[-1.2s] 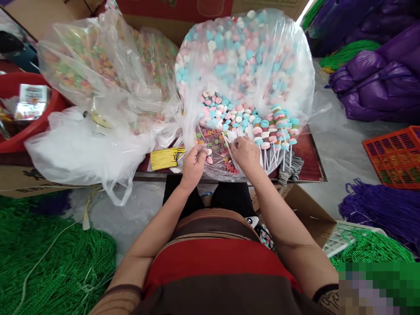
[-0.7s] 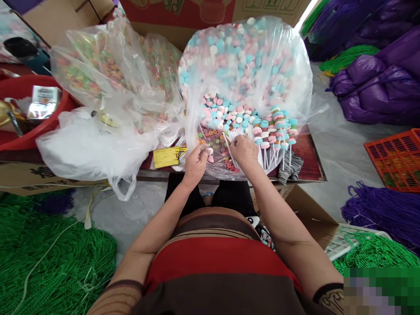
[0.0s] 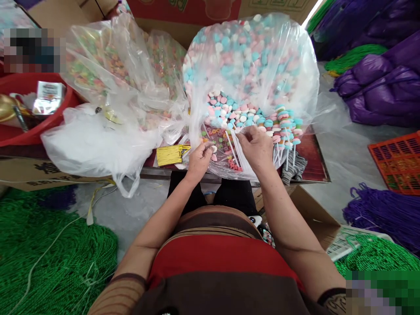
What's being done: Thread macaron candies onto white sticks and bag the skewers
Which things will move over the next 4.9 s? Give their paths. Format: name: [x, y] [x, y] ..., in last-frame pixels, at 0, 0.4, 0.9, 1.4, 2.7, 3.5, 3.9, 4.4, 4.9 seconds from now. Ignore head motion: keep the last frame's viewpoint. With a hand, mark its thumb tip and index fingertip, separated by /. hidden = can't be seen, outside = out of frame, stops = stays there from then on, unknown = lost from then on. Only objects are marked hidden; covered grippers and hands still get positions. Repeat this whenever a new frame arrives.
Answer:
white lollipop stick: [238, 133] [237, 143] [234, 156] [255, 179] hidden [242, 170] [245, 169] [248, 178] [232, 168]
pink and white macaron candy: [214, 150] [214, 150] [225, 154] hidden [204, 141] [223, 149] [226, 153] [218, 151] [223, 150]
left hand: [213, 148]/[215, 145] [215, 146]/[217, 143] [228, 153]/[230, 153] [224, 151]/[227, 152] [209, 138]/[204, 137] [229, 151]/[224, 146] [229, 157]/[229, 147] [220, 149]/[222, 148] [226, 149]/[226, 146]
right hand: [239, 134]/[238, 136] [233, 138]/[233, 141] [228, 155]/[228, 159] [264, 135]/[259, 143] [217, 153]/[218, 157] [227, 148]/[225, 155] [230, 153]/[230, 152] [239, 159]/[229, 155] [228, 166]/[227, 177]

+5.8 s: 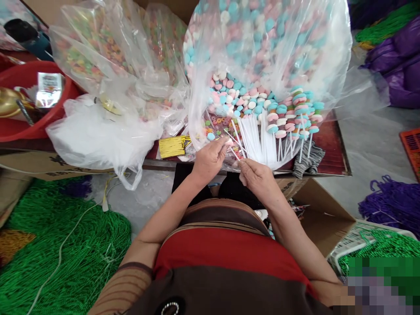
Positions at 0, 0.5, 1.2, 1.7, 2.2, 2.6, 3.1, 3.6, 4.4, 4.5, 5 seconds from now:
white lollipop stick: [238, 160] [249, 151] [258, 151] [257, 152] [243, 149] [233, 146] [233, 149] stops
pink and white macaron candy: [228, 143] [250, 148] [258, 148] [257, 149] [244, 148] [233, 149] [234, 151] [233, 153] [235, 149] [237, 149] [232, 152]
green gummy ring: hidden hidden hidden hidden [209, 120] [219, 125] [221, 128] [221, 128] [233, 139] [233, 140] [221, 127]
left hand: [229, 147]/[232, 141] [206, 119]/[209, 123] [207, 127]/[207, 128] [204, 131]/[203, 132] [210, 123]/[210, 122] [223, 125]/[218, 126] [224, 129]/[222, 128] [225, 129]/[220, 128] [236, 143]/[233, 141] [237, 143]/[233, 141] [222, 129]/[222, 126]
right hand: [234, 159]/[235, 172] [251, 152]/[246, 162] [258, 152]/[249, 161] [256, 152]/[249, 163] [243, 153]/[238, 164] [232, 155]/[227, 164] [233, 156]/[226, 166] [231, 158]/[225, 168] [231, 151]/[227, 162] [233, 150]/[229, 161] [231, 157]/[227, 166]

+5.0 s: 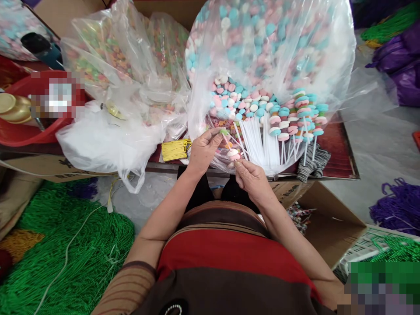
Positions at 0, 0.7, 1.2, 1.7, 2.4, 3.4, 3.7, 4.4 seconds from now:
white lollipop stick: [233, 153] [232, 154] [232, 154] [234, 157] [238, 155] [239, 160] stops
green gummy ring: [223, 130] [223, 133] [223, 133] [227, 139] stops
left hand: [224, 132]/[224, 129] [223, 135]/[222, 133] [225, 132]/[222, 134] [237, 144]/[236, 136] [237, 147]/[235, 147] [234, 151]/[230, 159] [230, 152]/[229, 158] [228, 143]/[230, 144]
right hand: [233, 160]/[229, 169] [232, 159]/[227, 169] [231, 160]/[227, 169] [234, 162]/[231, 172] [238, 160]/[234, 169] [239, 165]/[235, 173] [238, 164]/[239, 173] [237, 162]/[238, 174]

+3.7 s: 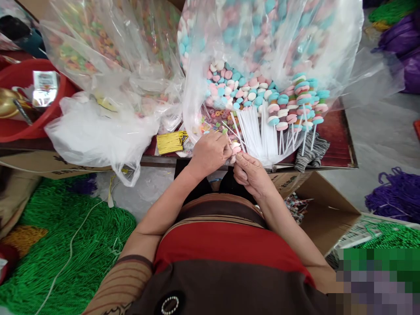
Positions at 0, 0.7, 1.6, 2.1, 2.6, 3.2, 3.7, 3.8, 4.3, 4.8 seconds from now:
white lollipop stick: [234, 151] [234, 150] [268, 146] [261, 146] [250, 149] [250, 149] [248, 150] [248, 149] [275, 144] [239, 145]
pink and white macaron candy: [236, 149] [234, 150] [268, 142] [261, 144] [250, 148] [250, 148] [248, 149] [248, 148] [275, 141] [242, 151]
green gummy ring: [227, 130] [226, 129] [220, 123] [220, 123] [220, 123] hidden hidden hidden hidden hidden
left hand: [226, 144]/[225, 150] [224, 134]/[227, 135] [240, 146]/[236, 145] [203, 138]/[203, 140] [213, 141]/[213, 144] [210, 127]/[214, 126] [211, 126]/[213, 126] [209, 123]/[212, 124] [213, 122]/[216, 121] [229, 120]/[226, 118]
right hand: [234, 155]/[235, 165] [233, 153]/[234, 165] [267, 146]/[261, 156] [258, 148]/[257, 159] [249, 151]/[247, 163] [248, 152]/[242, 161] [248, 152]/[245, 165] [247, 152]/[244, 164] [270, 144]/[262, 154] [242, 157]/[235, 166]

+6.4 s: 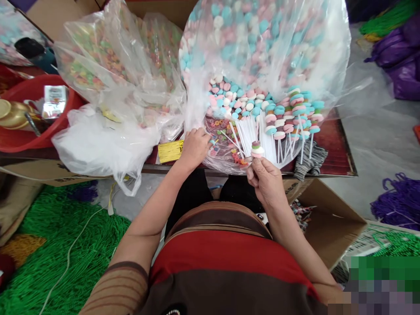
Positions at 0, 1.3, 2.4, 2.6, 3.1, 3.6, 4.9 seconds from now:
white lollipop stick: [258, 157] [264, 150] [246, 143] [242, 143] [229, 154] [234, 157] [260, 152]
pink and white macaron candy: [257, 153] [265, 145] [246, 134] [241, 136] [233, 161] [237, 163] [260, 150]
green gummy ring: [257, 149] [264, 141] [244, 129] [240, 132] [231, 158] [234, 159] [260, 145]
dark red gummy ring: [256, 144] [262, 137] [243, 125] [238, 128] [229, 155] [232, 155] [260, 142]
blue and white macaron candy: hidden hidden [236, 145] [232, 146] [217, 135] [221, 140] [260, 137]
left hand: [210, 142]/[210, 142] [233, 109]/[231, 109] [240, 149]/[238, 143] [237, 148]/[233, 142] [219, 134]/[216, 133] [225, 144]/[221, 137] [232, 119]/[235, 115]
right hand: [253, 157]/[246, 162] [265, 146]/[252, 162] [240, 146]/[235, 149] [237, 145]/[233, 148] [233, 171]/[224, 174] [238, 170]/[227, 174] [256, 153]/[245, 158]

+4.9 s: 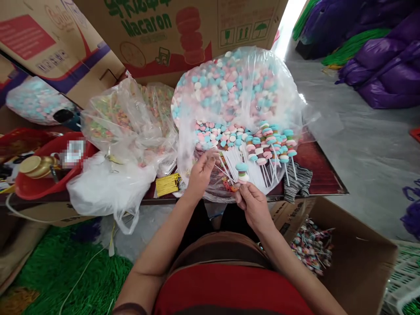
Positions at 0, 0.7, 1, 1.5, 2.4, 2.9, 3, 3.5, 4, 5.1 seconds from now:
white lollipop stick: [243, 181] [245, 184] [246, 182] [246, 162] [230, 174] [228, 174] [227, 174] [228, 173] [225, 191] [223, 192]
pink and white macaron candy: [243, 179] [245, 180] [246, 177] [246, 158] [227, 164] [227, 167] [225, 166] [226, 167] [227, 193] [222, 190]
green gummy ring: [243, 174] [244, 175] [245, 173] [244, 154] [225, 160] [225, 162] [223, 161] [223, 162] [224, 189] hidden
dark red gummy ring: [242, 171] [243, 173] [245, 170] [244, 151] [224, 157] [223, 159] [221, 159] [222, 159] [221, 186] hidden
blue and white macaron candy: [241, 167] [243, 169] [244, 166] [243, 147] [221, 153] [222, 154] [220, 154] [221, 154] [217, 181] [217, 181]
blue and white macaron candy: hidden hidden hidden [223, 151] [219, 171] [219, 175] [219, 175] [211, 173] [209, 170] [215, 177]
left hand: [215, 155]/[219, 150] [205, 138]/[207, 138] [205, 140]/[207, 138] [225, 150]/[219, 145] [217, 171]/[215, 170] [219, 175]/[215, 169] [219, 175]/[218, 170] [216, 174]/[212, 170] [209, 171]/[211, 164] [220, 179]/[219, 172]
right hand: [239, 183]/[233, 187] [243, 184]/[236, 189] [244, 183]/[237, 187] [239, 168]/[237, 167] [218, 175]/[223, 171] [218, 175]/[220, 176] [218, 176]/[220, 176] [224, 176]/[222, 177] [227, 199]/[222, 203] [219, 194]/[219, 202]

